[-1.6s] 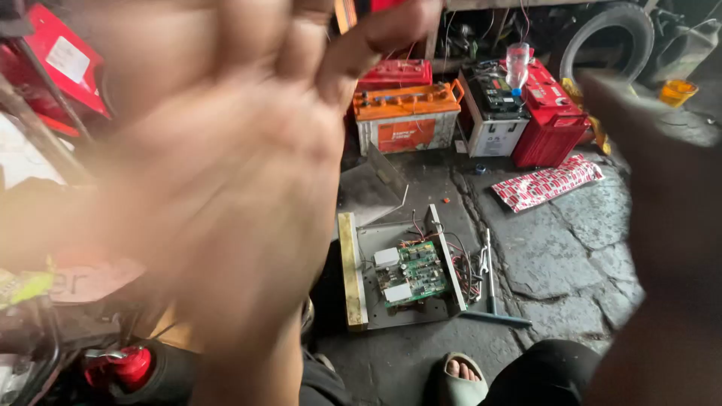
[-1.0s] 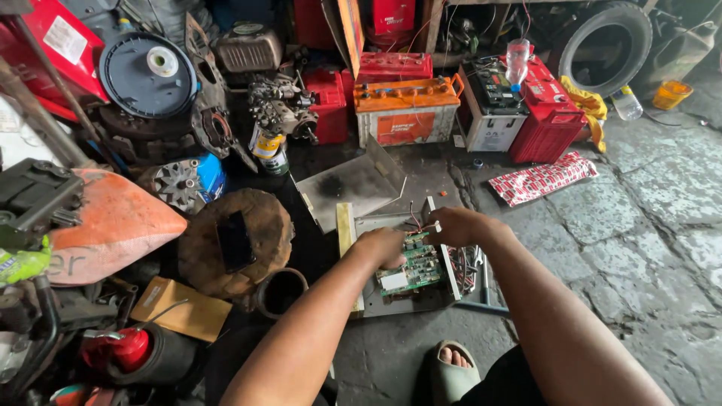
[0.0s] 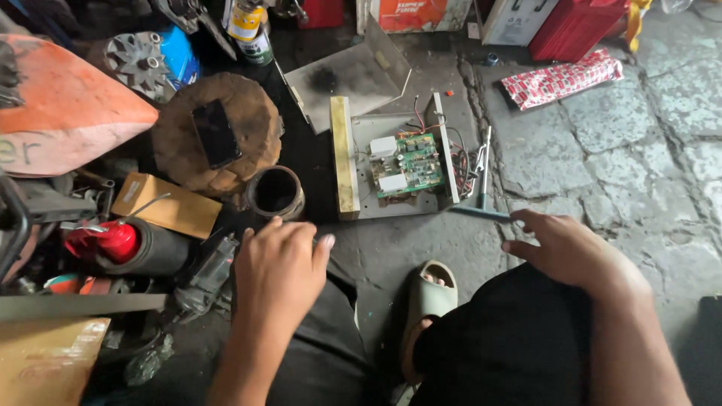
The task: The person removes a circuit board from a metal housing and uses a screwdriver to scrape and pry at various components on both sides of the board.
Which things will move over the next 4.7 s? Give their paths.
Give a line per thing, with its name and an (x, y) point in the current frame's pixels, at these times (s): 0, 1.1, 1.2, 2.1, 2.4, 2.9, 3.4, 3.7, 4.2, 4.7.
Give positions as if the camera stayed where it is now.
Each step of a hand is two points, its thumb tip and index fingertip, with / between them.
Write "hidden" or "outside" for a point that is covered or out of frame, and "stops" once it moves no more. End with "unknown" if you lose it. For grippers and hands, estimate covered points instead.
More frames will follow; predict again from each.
green circuit board with heat sinks: (405, 165) (402, 179) (403, 188) (379, 196) (397, 145) (414, 126) (442, 99) (458, 89) (439, 67) (357, 74)
left hand: (334, 224)/(312, 216) (344, 117)/(334, 117) (345, 116)/(335, 117) (361, 111)/(350, 113) (374, 87)/(368, 102) (403, 103)/(387, 102) (346, 38)/(412, 75) (323, 76)/(400, 97) (391, 115)/(393, 108) (334, 47)/(331, 36)
right hand: (500, 235)/(507, 206) (387, 233)/(389, 232) (386, 241)/(388, 240) (378, 228)/(382, 235) (430, 204)/(404, 214) (485, 158)/(451, 167) (505, 149)/(471, 148) (521, 151)/(490, 148) (502, 153)/(477, 152) (584, 222)/(591, 206)

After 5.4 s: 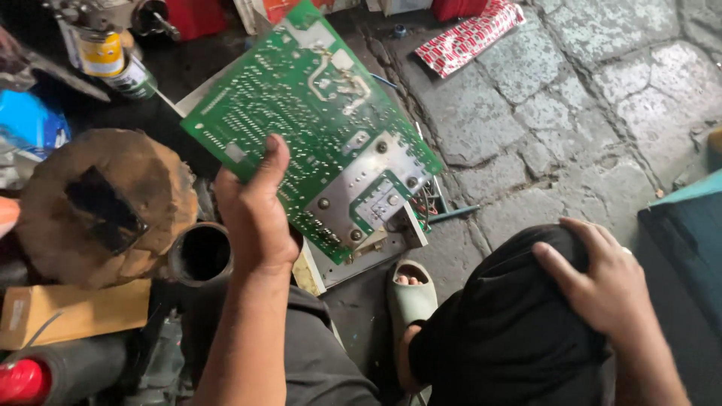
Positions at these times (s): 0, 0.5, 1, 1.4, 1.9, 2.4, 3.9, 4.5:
green circuit board with heat sinks: (312, 133) (346, 157) (368, 164) (378, 168) (178, 117) (238, 198) (291, 294) (287, 308)
screwdriver with green handle and yellow shaft: (411, 209) (411, 209) (411, 209) (411, 209) (411, 209) (411, 209) (482, 301) (469, 279)
left hand: (276, 140)/(275, 123) (321, 150)/(330, 145) (345, 159)/(353, 154) (353, 167)/(358, 162) (134, 160)/(111, 119) (230, 219)/(230, 199) (240, 284)/(249, 267) (257, 313)/(267, 307)
right hand: (547, 251)/(588, 210) (511, 237)/(519, 226) (426, 231)/(434, 190) (442, 226)/(442, 189) (557, 284)/(544, 254) (455, 346)/(457, 341) (465, 294)/(468, 288) (459, 284)/(464, 284)

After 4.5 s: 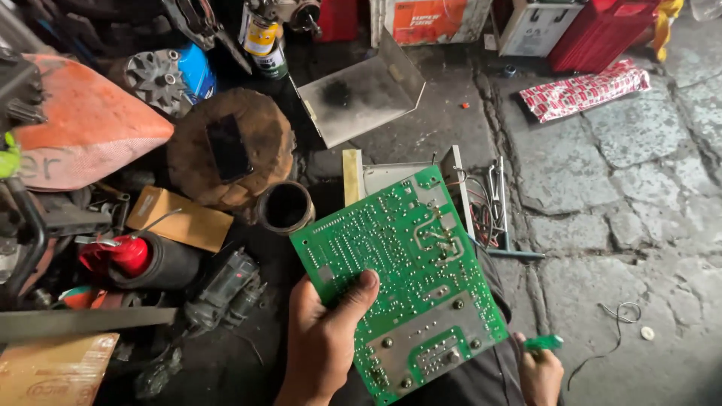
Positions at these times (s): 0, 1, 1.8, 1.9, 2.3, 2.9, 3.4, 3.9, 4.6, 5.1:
green circuit board with heat sinks: (399, 282) (421, 335) (434, 325) (432, 318) (433, 307) (440, 303) (448, 307) stops
screwdriver with green handle and yellow shaft: (535, 343) (652, 349) (610, 348) (591, 344) (496, 255) (481, 256) (504, 272) (627, 356) (602, 377) (602, 381)
left hand: (368, 277)/(374, 277) (401, 297)/(414, 291) (424, 297)/(420, 284) (412, 285)/(382, 253) (415, 275)/(406, 236) (413, 270)/(393, 226) (492, 337)/(455, 351) (505, 387)/(501, 336) outside/(515, 374) outside/(507, 365)
right hand: (519, 345)/(524, 347) (651, 360)/(630, 345) (562, 320)/(536, 296) (552, 300)/(524, 278) (469, 223)/(467, 207) (452, 230)/(453, 213) (501, 225)/(519, 216) outside/(615, 375) (622, 327)/(561, 384) (608, 328)/(569, 381)

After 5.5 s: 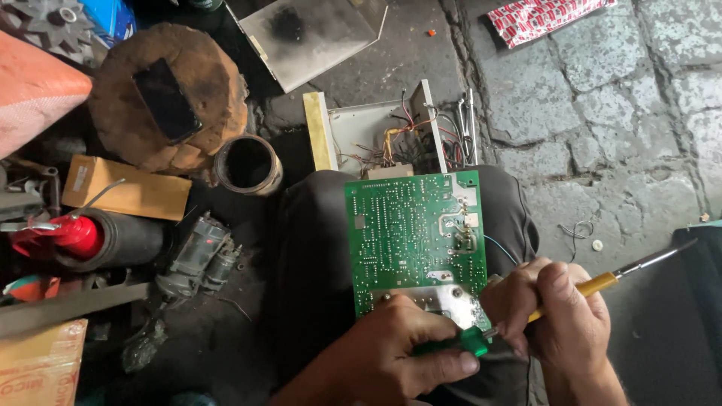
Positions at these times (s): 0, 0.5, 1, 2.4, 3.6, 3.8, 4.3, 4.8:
green circuit board with heat sinks: (417, 257) (417, 257) (409, 251) (398, 270) (372, 247) (367, 235) (361, 219) (364, 232)
screwdriver with green handle and yellow shaft: (553, 304) (524, 314) (591, 321) (590, 357) (527, 352) (491, 358) (456, 351) (451, 358)
left hand: (470, 364)/(454, 357) (466, 367)/(442, 375) (341, 254)/(344, 235) (414, 379)/(417, 364) (341, 202)/(328, 179) (334, 202)/(323, 180) (325, 210)/(313, 186) (322, 204)/(316, 185)
right hand: (566, 263)/(517, 327) (564, 279)/(560, 235) (536, 278)/(490, 264) (548, 306)/(532, 286) (478, 299)/(481, 297) (463, 303)/(470, 297) (440, 322)/(435, 299) (435, 321)/(431, 306)

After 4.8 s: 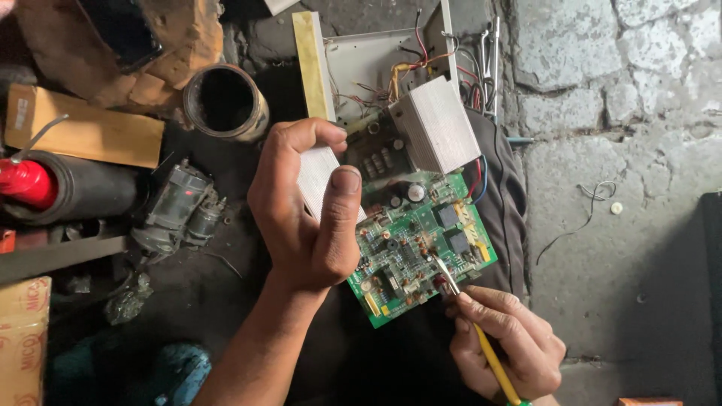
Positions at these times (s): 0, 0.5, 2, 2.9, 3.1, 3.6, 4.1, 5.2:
screwdriver with green handle and yellow shaft: (491, 355) (505, 360) (499, 367) (497, 371) (494, 362) (497, 361) (505, 367) (500, 362)
left hand: (348, 171)/(337, 142) (394, 253)/(407, 227) (421, 278)/(430, 251) (414, 279)/(427, 236) (415, 278)/(425, 244) (418, 280)/(428, 247) (414, 280)/(430, 235) (423, 283)/(433, 246)
right hand: (470, 310)/(468, 294) (486, 316)/(487, 297) (466, 312)/(468, 298) (473, 322)/(472, 305) (463, 310)/(465, 298) (461, 308)/(466, 295) (473, 308)/(476, 295) (462, 306)/(470, 293)

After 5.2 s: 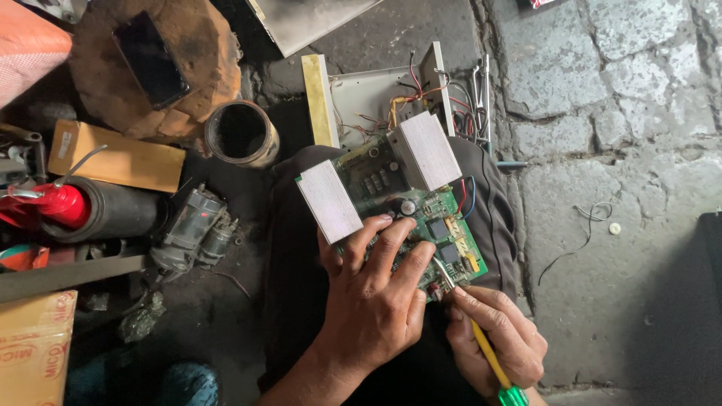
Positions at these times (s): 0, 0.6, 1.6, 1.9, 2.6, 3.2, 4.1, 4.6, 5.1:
screwdriver with green handle and yellow shaft: (490, 354) (496, 368) (482, 361) (486, 357) (487, 358) (487, 360) (491, 358) (482, 354) (484, 358)
left hand: (418, 282)/(426, 248) (410, 280)/(421, 236) (402, 271)/(408, 252) (410, 277)/(419, 244) (408, 274)/(419, 234) (406, 273)/(419, 237) (416, 278)/(418, 241) (412, 273)/(416, 241) (407, 273)/(415, 238)

